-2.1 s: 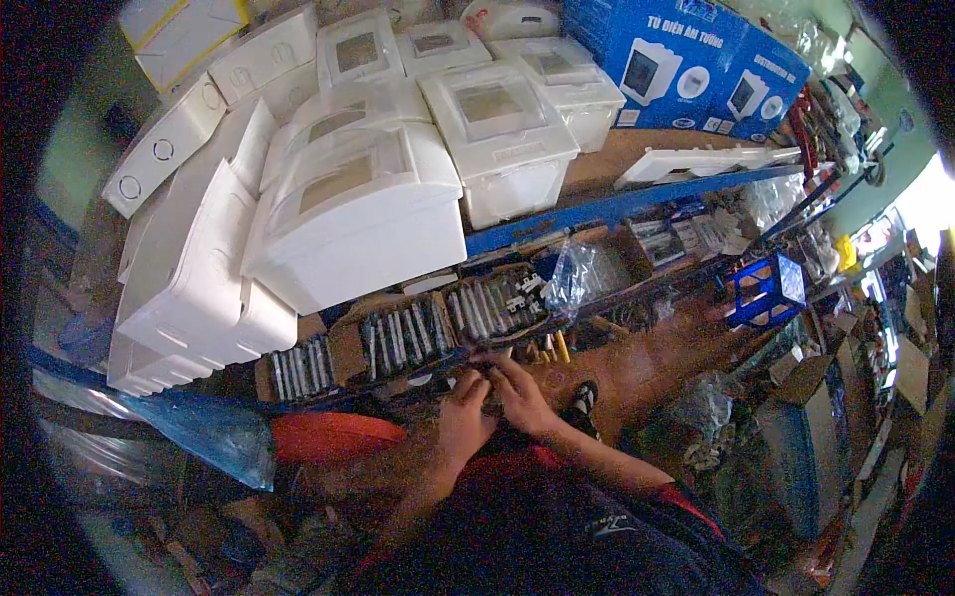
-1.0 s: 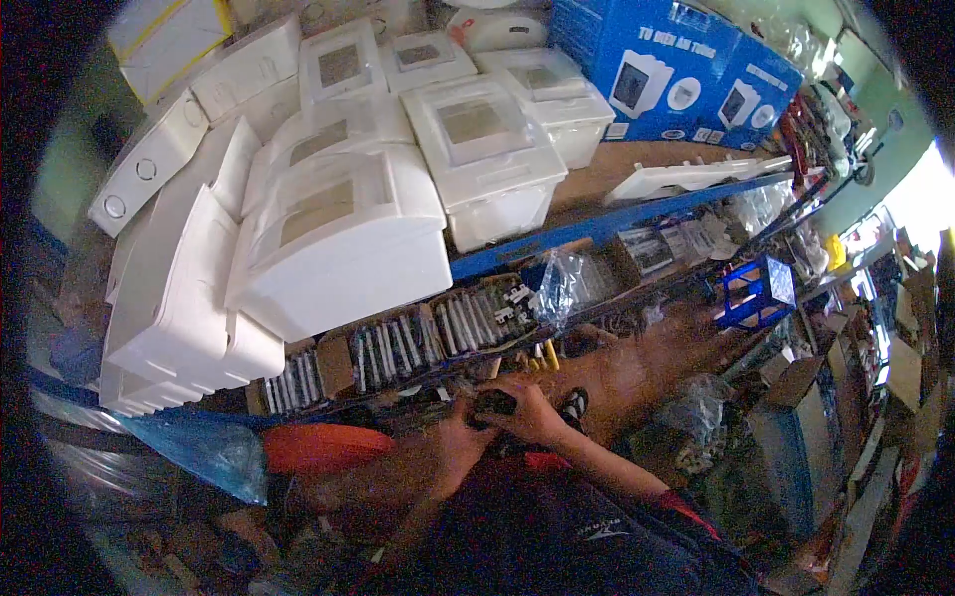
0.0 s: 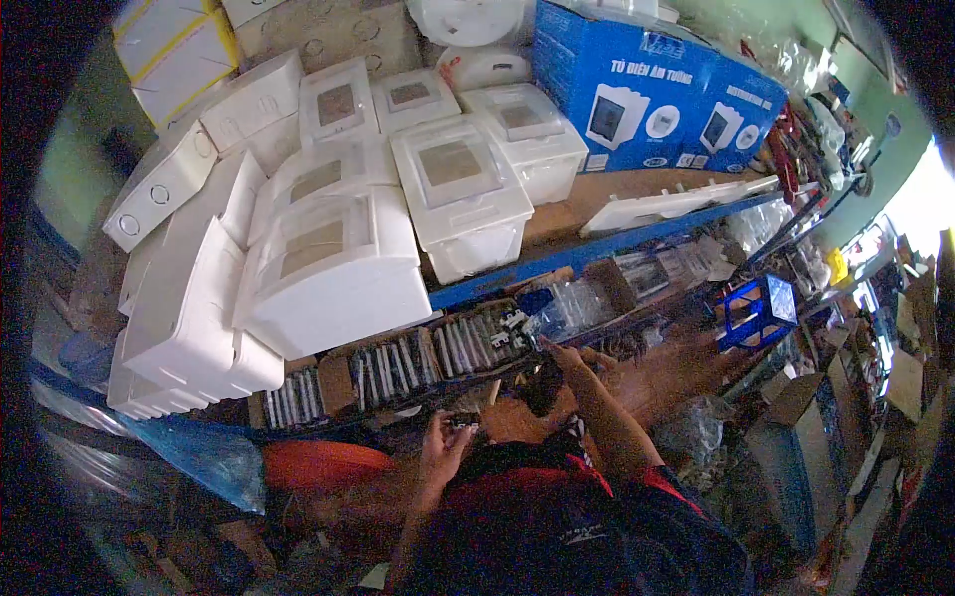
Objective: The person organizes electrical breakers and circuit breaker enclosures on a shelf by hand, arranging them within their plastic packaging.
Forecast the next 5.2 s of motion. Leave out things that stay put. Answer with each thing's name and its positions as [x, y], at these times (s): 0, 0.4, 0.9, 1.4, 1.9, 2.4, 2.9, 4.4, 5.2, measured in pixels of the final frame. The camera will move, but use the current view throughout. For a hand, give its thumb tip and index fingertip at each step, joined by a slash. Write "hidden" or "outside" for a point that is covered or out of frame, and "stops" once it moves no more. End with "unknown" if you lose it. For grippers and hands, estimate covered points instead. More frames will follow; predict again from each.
clear plastic bag: [552, 316] [538, 329] [490, 389] [482, 408] [499, 413] [501, 362] [474, 365] [530, 364] [589, 322]
dark cleaning rag: [540, 384] [557, 381] [533, 414] [532, 430] [526, 429] [520, 441] [514, 444] [528, 433] [605, 385]
small black and white breaker: [464, 425] [450, 417] [466, 367] [448, 394] [491, 412] [489, 413] [493, 412] [515, 404] [575, 372]
left hand: [468, 429]/[456, 419] [452, 419]/[439, 406] [469, 377]/[453, 351] [458, 400]/[459, 379] [481, 412]/[492, 390] [476, 424]/[468, 390] [473, 423]/[467, 409] [486, 419]/[481, 407] [564, 366]/[558, 366]
right hand: [541, 340]/[540, 345] [548, 373]/[553, 370] [529, 415]/[525, 398] [526, 419]/[526, 409] [510, 432]/[515, 400] [508, 419]/[507, 417] [502, 422]/[500, 407] [529, 411]/[526, 395] [585, 370]/[581, 367]

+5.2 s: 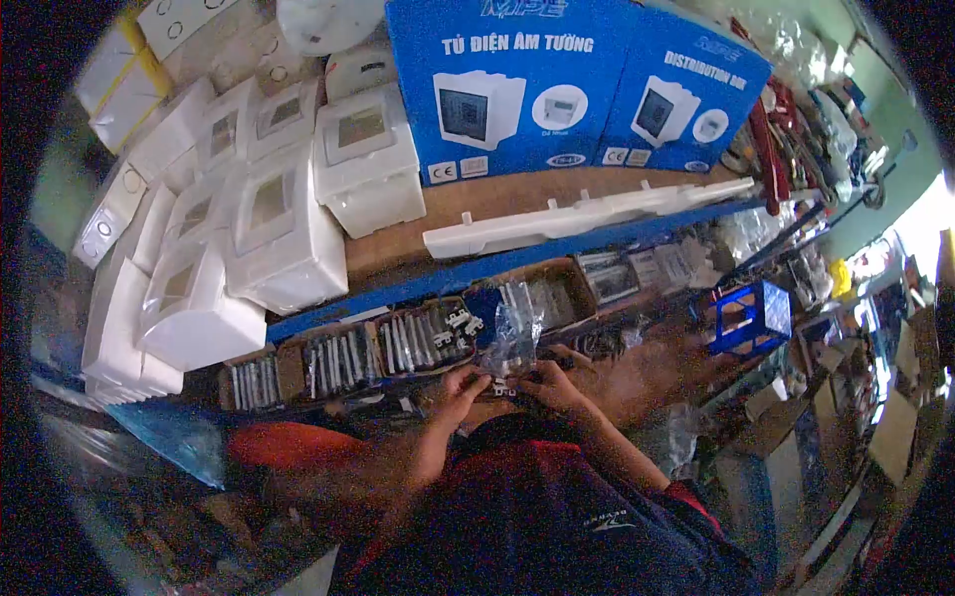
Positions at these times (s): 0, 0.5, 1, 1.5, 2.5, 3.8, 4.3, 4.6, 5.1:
clear plastic bag: [513, 337] [537, 313] [508, 311] [495, 312] stops
dark cleaning rag: [534, 402] [570, 375] [534, 344] [535, 395] [472, 456] [410, 419] [415, 418] [408, 432] [411, 427]
small black and white breaker: [503, 386] [514, 340] [522, 303] hidden hidden hidden hidden hidden hidden
small black and white breaker: hidden [445, 344] [431, 361] [455, 407] [432, 448] [391, 439] [387, 439] [388, 434] [379, 438]
left hand: [489, 378]/[486, 376] [449, 343]/[444, 331] [439, 372]/[425, 358] [453, 414]/[450, 396] [430, 463]/[431, 431] [405, 450]/[398, 419] [408, 451]/[387, 412] [403, 443]/[393, 418] [394, 443]/[377, 411]
right hand: [513, 385]/[510, 380] [538, 352]/[541, 350] [514, 319]/[521, 303] [565, 369]/[543, 361] [498, 427]/[476, 421] [413, 425]/[414, 414] [419, 420]/[425, 409] [404, 439]/[408, 415] [415, 435]/[419, 414]

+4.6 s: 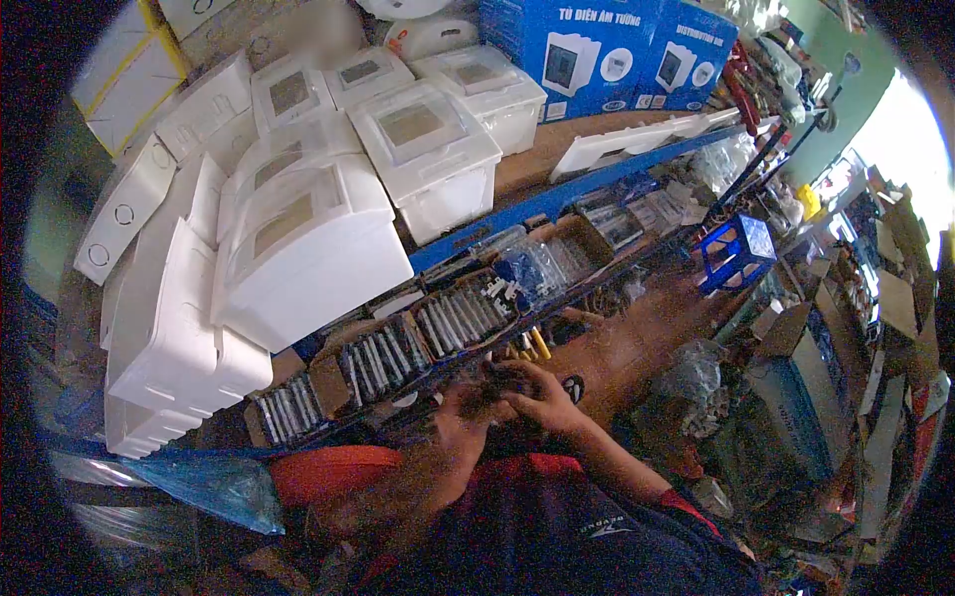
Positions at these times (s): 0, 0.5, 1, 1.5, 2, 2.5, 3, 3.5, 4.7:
clear plastic bag: [528, 273] [528, 273] [528, 273] [528, 273] [528, 273] [528, 273] [528, 273] [528, 273] [503, 335]
dark cleaning rag: [507, 384] [506, 380] [521, 369] [507, 385] [502, 390] [506, 382] [532, 414] [565, 332] [552, 371]
small black and white breaker: [479, 399] [479, 399] [485, 410] [484, 407] [481, 402] [486, 410] [503, 415] [491, 380] [462, 321]
left hand: [498, 403]/[479, 382] [497, 398]/[470, 372] [512, 404]/[482, 377] [512, 406]/[479, 380] [499, 408]/[480, 380] [510, 411]/[487, 388] [523, 428]/[505, 401] [492, 382]/[479, 371] [467, 334]/[460, 316]
right hand: [507, 391]/[500, 369] [513, 386]/[510, 365] [519, 379]/[518, 364] [510, 389]/[509, 375] [506, 392]/[501, 378] [513, 380]/[515, 367] [522, 401]/[507, 397] [548, 327]/[577, 289] [535, 377]/[548, 334]

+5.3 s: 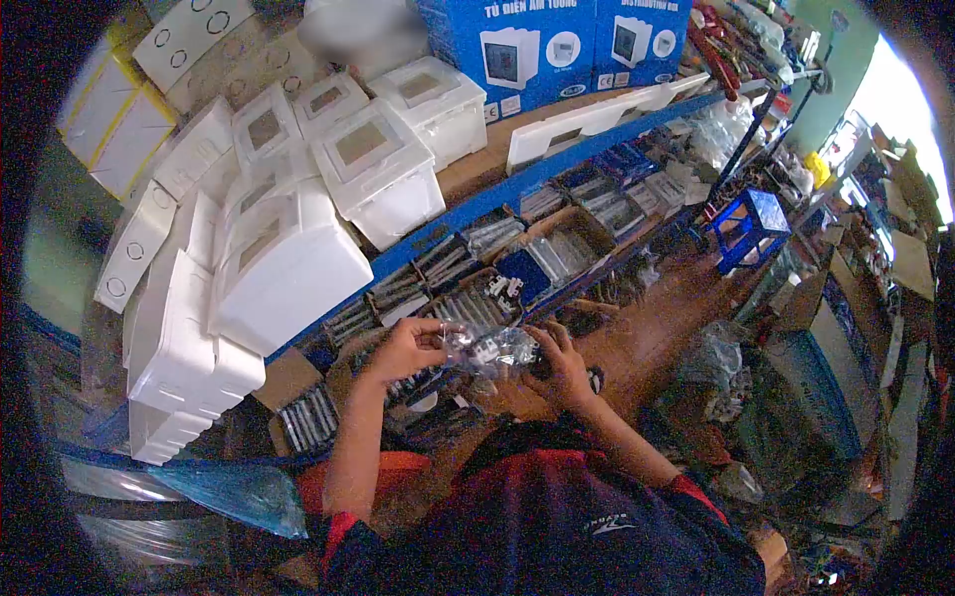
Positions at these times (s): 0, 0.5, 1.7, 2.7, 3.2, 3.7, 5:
clear plastic bag: [488, 350] [466, 310] [463, 307] [458, 297] [451, 295] [449, 314] [445, 307]
dark cleaning rag: [542, 365] [530, 348] [537, 357] [530, 360] [522, 359] [522, 353] [521, 373]
small black and white breaker: [452, 341] [483, 334] [488, 324] [485, 328] [479, 319] hidden hidden
left hand: [452, 357]/[460, 334] [409, 309]/[420, 288] [387, 312]/[396, 292] [465, 318]/[458, 302] [461, 313]/[454, 293] [466, 328]/[462, 313] [460, 323]/[451, 314]
right hand: [527, 377]/[531, 328] [503, 356]/[524, 287] [516, 336]/[515, 312] [516, 327]/[518, 308] [506, 324]/[509, 298] [515, 317]/[511, 319] [501, 342]/[502, 323]

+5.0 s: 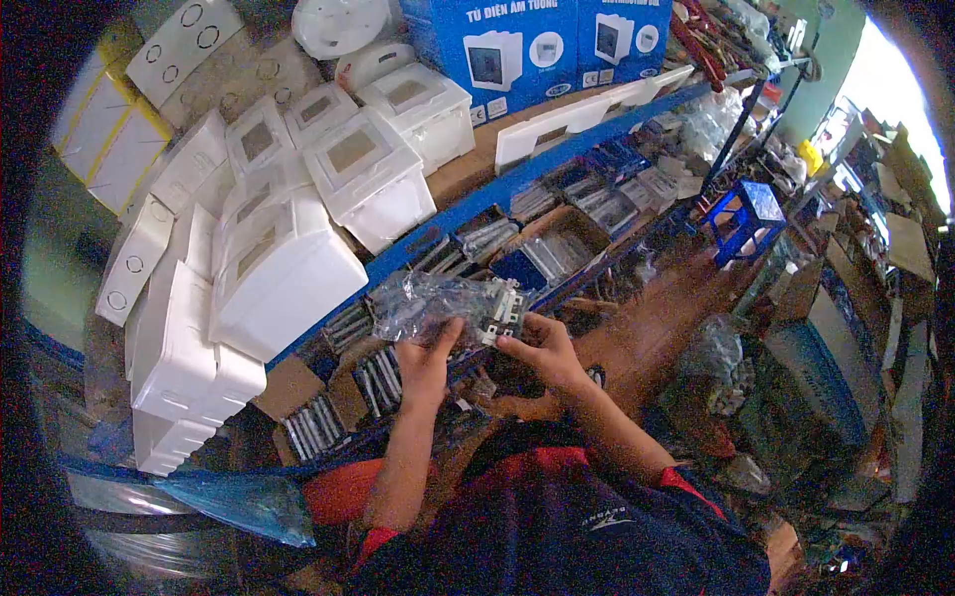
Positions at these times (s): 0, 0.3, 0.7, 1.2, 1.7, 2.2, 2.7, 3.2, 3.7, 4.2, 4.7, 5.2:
clear plastic bag: [442, 308] [467, 318] [543, 312] [560, 240] [542, 273] [500, 288] stops
dark cleaning rag: [519, 371] [530, 377] [580, 368] [591, 296] [572, 313] [520, 356] [509, 387] [498, 394] [501, 381] [495, 399] [484, 412] [541, 355]
small black and white breaker: hidden hidden hidden [507, 294] [513, 328] [505, 366] [494, 413] [475, 399] [472, 400] [469, 398] [462, 403] [455, 408]
left hand: [457, 323]/[448, 315] [446, 324]/[444, 325] [461, 342]/[463, 343] [518, 296]/[499, 287] [522, 327]/[502, 324] [519, 381]/[510, 365] [507, 413]/[507, 393] [478, 409]/[472, 389] [481, 406]/[475, 386] [467, 398]/[465, 386] [461, 418]/[477, 403] [450, 413]/[456, 390]
right hand: [498, 340]/[499, 322] [523, 342]/[527, 328] [581, 330]/[579, 328] [587, 260]/[584, 258] [552, 287]/[564, 285] [530, 355]/[523, 337] [515, 368]/[507, 367] [501, 370]/[502, 380] [491, 375]/[495, 354] [485, 391]/[489, 377] [463, 417]/[467, 399] [520, 347]/[531, 320]

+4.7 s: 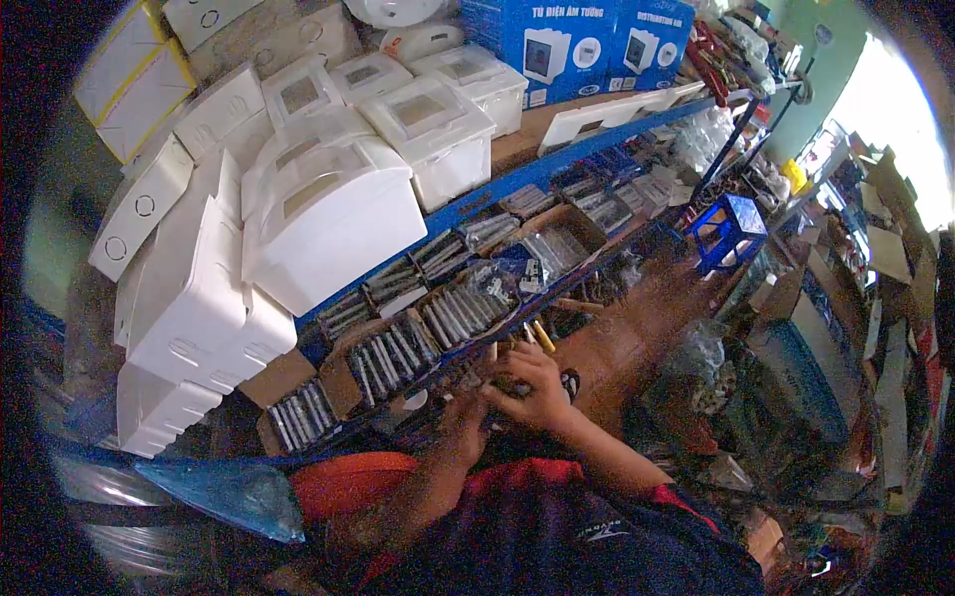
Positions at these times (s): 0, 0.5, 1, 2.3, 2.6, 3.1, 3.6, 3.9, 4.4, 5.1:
clear plastic bag: [504, 279] [504, 279] [504, 279] [473, 346] [465, 354] [458, 355] [452, 352] [449, 334] [451, 335] [446, 344]
dark cleaning rag: [509, 386] [551, 339] [535, 281] [523, 358] [517, 364] [507, 368] [507, 367] [522, 346] [541, 338] [532, 343]
small black and white breaker: [480, 381] [472, 386] [467, 386] [430, 336] [427, 336] [432, 345] [430, 344] [473, 336] [472, 342] [460, 351]
left hand: [480, 394]/[493, 382] [468, 391]/[472, 368] [459, 387]/[465, 374] [428, 341]/[420, 325] [427, 343]/[413, 328] [417, 347]/[419, 337] [407, 354]/[409, 330] [394, 350]/[404, 331] [432, 366]/[448, 334] [440, 358]/[438, 338]
right hand: [487, 391]/[492, 372] [531, 330]/[542, 304] [534, 295]/[527, 254] [504, 373]/[518, 320] [498, 381]/[512, 324] [492, 388]/[501, 331] [492, 384]/[501, 327] [510, 361]/[510, 303] [533, 339]/[512, 289] [524, 346]/[508, 291]

